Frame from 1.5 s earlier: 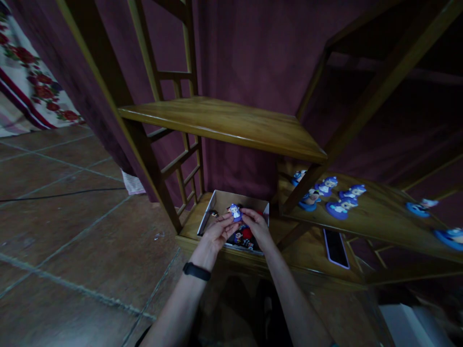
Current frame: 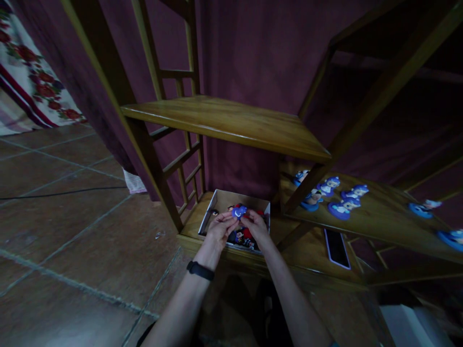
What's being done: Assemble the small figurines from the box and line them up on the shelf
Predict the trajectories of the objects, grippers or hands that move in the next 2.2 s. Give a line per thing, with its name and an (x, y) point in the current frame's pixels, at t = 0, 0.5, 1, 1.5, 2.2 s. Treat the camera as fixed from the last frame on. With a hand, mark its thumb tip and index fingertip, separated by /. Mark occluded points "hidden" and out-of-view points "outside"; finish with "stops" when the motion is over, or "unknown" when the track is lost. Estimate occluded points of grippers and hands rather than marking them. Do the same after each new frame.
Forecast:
left hand: (237, 220)/(234, 213) (238, 221)/(233, 214) (231, 214)/(230, 211) (227, 212)/(227, 213) (230, 215)/(229, 215)

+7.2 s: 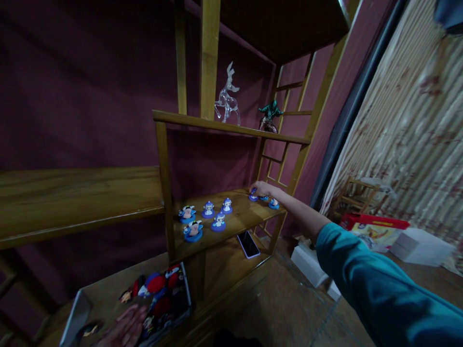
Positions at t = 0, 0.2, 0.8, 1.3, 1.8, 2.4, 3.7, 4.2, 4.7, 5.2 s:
right hand: (255, 197)/(250, 194) (256, 198)/(250, 195) (232, 209)/(224, 202) (225, 205)/(219, 200) (214, 208)/(205, 201) (209, 210)/(201, 204) (221, 210)/(215, 206) (228, 251)/(220, 249) (154, 300)/(144, 303) outside

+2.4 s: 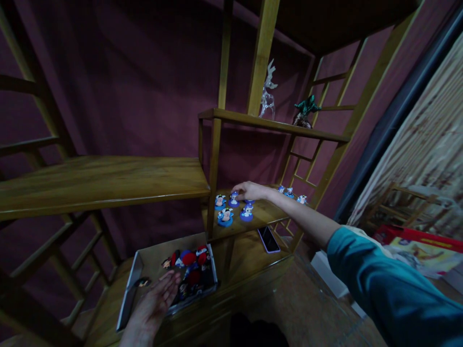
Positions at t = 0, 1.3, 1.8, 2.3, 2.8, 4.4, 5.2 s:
purple and white figurine on a round base: hidden hidden hidden hidden hidden (192, 272) (194, 260)
left hand: (173, 280)/(174, 272) (175, 279)/(175, 272) (167, 280)/(166, 274) (129, 290)/(125, 285) (108, 298)/(103, 294) unknown
right hand: (238, 200)/(231, 194) (249, 201)/(243, 197) (259, 236)/(251, 233) (190, 268)/(182, 269) (151, 300)/(146, 298) (187, 282)/(188, 278) (189, 267)/(190, 261)

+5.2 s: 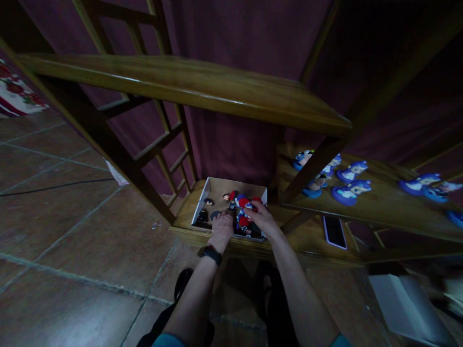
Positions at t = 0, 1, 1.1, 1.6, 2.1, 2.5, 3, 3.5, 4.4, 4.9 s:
purple and white figurine on a round base: (250, 205) (240, 207) (239, 207) (241, 205) stops
left hand: (231, 226)/(234, 223) (235, 211)/(233, 206) (236, 211)/(233, 206) (240, 213)/(236, 207) (240, 212)/(237, 207) (238, 210)/(236, 206) (238, 208)/(235, 205) (234, 207)/(234, 207) (237, 209)/(235, 205) (239, 209)/(236, 203)
right hand: (244, 209)/(245, 204) (250, 201)/(251, 200) (248, 202)/(250, 200) (248, 204)/(248, 201) stops

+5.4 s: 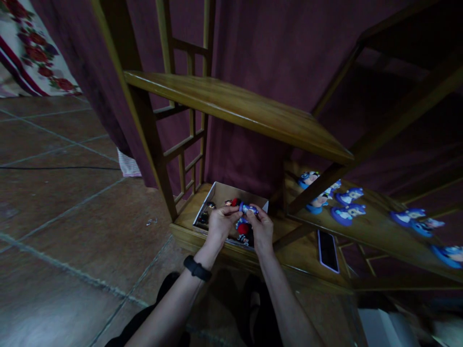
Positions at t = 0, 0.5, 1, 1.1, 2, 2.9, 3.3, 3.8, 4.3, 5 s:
purple and white figurine on a round base: (246, 208) (244, 208) (244, 210) (242, 210) (241, 212) (241, 213) (239, 217) (238, 212) (244, 211) (244, 212)
left hand: (244, 214)/(241, 209) (242, 215)/(238, 210) (240, 212)/(236, 210) (238, 211)/(235, 207) (237, 213)/(237, 206) (235, 216)/(236, 214) (235, 219)/(233, 217) (234, 213)/(234, 209) (240, 214)/(237, 206) (240, 214)/(237, 209)
right hand: (250, 212)/(251, 205) (246, 213)/(247, 206) (243, 212)/(244, 204) (243, 213)/(245, 202) (248, 215)/(244, 209) (240, 218)/(239, 214) (240, 221)/(237, 218) (240, 219)/(239, 207) (244, 216)/(242, 208) (243, 216)/(240, 209)

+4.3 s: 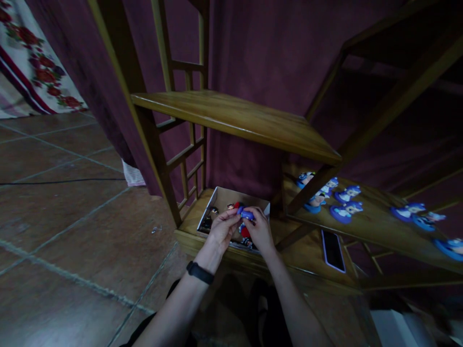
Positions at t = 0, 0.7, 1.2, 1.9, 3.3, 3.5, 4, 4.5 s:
purple and white figurine on a round base: (246, 214) (246, 215) (239, 213) (243, 213) (238, 214) (237, 212) stops

